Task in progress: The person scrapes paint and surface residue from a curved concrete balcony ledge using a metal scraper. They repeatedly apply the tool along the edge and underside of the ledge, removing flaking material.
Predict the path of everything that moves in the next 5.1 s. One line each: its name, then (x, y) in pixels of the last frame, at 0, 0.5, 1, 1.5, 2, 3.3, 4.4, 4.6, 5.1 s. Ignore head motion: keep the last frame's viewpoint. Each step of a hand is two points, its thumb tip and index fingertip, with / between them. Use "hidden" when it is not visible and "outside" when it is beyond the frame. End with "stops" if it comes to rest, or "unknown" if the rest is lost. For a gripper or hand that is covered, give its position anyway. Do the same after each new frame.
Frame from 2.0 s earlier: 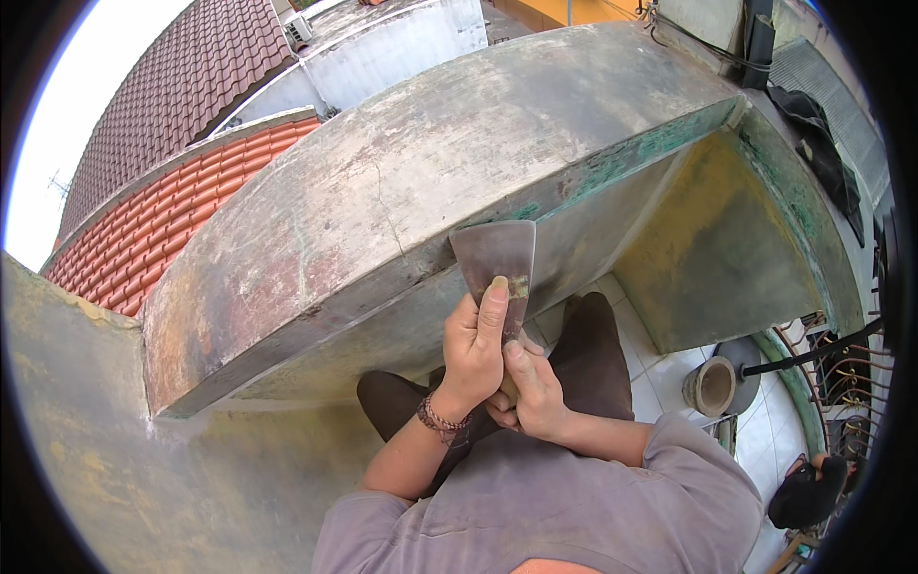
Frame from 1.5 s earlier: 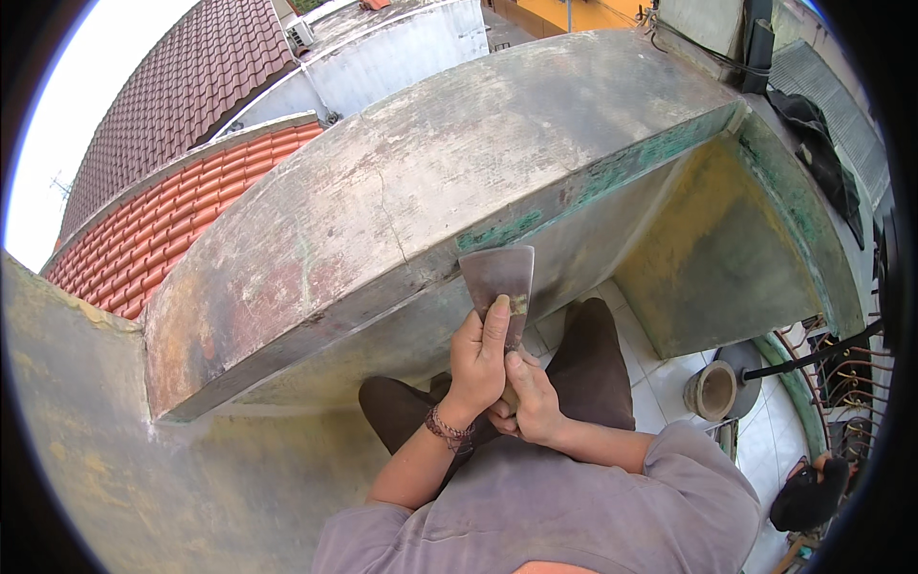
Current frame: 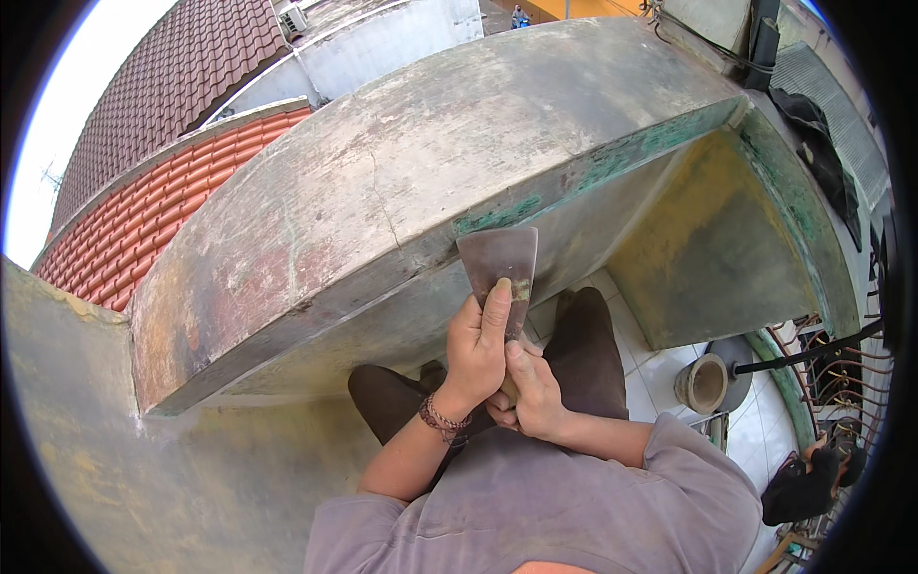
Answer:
left hand: (499, 287)/(514, 301) (500, 287)/(518, 295) (499, 289)/(518, 297) (496, 285)/(516, 295) (487, 282)/(506, 292) (491, 287)/(513, 296) (487, 291)/(507, 300) stops
right hand: (516, 338)/(485, 354) (515, 342)/(480, 349) (515, 337)/(483, 363) (516, 335)/(484, 361) (506, 338)/(476, 363) (510, 339)/(483, 364) (506, 343)/(478, 360) (504, 342)/(476, 364) (502, 343)/(472, 368)

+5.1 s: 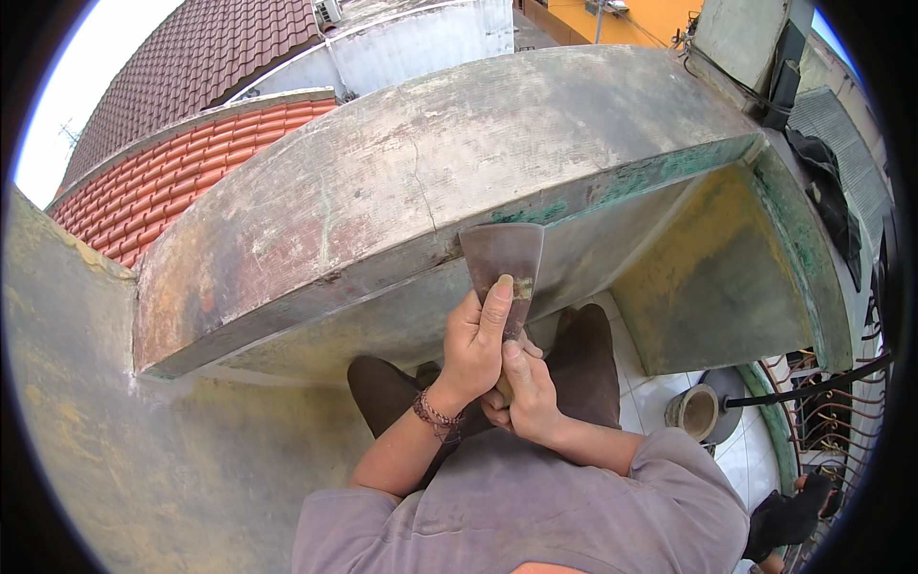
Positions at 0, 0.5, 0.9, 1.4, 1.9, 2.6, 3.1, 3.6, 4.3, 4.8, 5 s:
metal scraper with wooden handle: (505, 286) (487, 283) (515, 293) (521, 294) (524, 284) (521, 289) (529, 272) (527, 281) (525, 274) (521, 282) (520, 265)
left hand: (501, 285)/(519, 296) (486, 286)/(506, 307) (514, 300)/(518, 319) (521, 291)/(531, 307) (522, 286)/(531, 303) (521, 286)/(531, 302) (527, 277)/(541, 291) (527, 277)/(538, 289) (524, 278)/(532, 290) (522, 280)/(532, 294) (519, 268)/(538, 287)
right hand: (514, 339)/(481, 361) (502, 338)/(475, 363) (525, 343)/(499, 365) (530, 342)/(501, 365) (532, 339)/(501, 365) (531, 339)/(499, 365) (532, 332)/(500, 358) (537, 334)/(503, 360) (531, 332)/(500, 359) (532, 332)/(499, 365) (532, 327)/(497, 358)

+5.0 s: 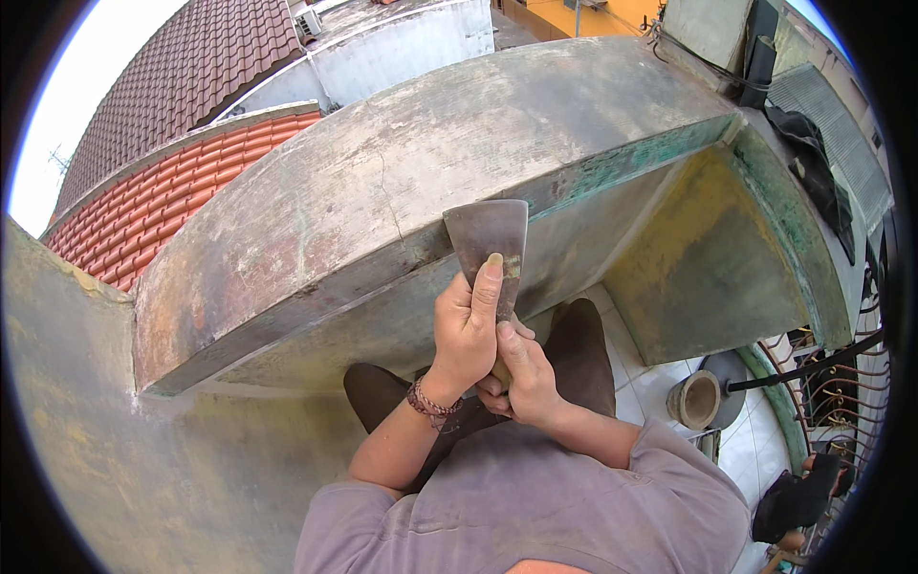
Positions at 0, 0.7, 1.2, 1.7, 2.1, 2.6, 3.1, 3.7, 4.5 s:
metal scraper with wooden handle: (493, 265) (502, 289) (503, 280) (492, 316) (509, 283) (505, 289) (515, 265) (513, 275) (511, 277)
left hand: (491, 268)/(514, 285) (501, 290)/(512, 300) (501, 283)/(516, 300) (491, 316)/(505, 333) (506, 288)/(512, 313) (504, 287)/(515, 305) (511, 266)/(528, 284) (511, 275)/(526, 297) (510, 278)/(524, 293)
right hand: (509, 325)/(478, 358) (513, 338)/(487, 365) (512, 334)/(486, 361) (510, 357)/(492, 383) (520, 334)/(496, 358) (518, 337)/(491, 356) (523, 324)/(494, 347) (520, 331)/(493, 360) (520, 332)/(493, 351)

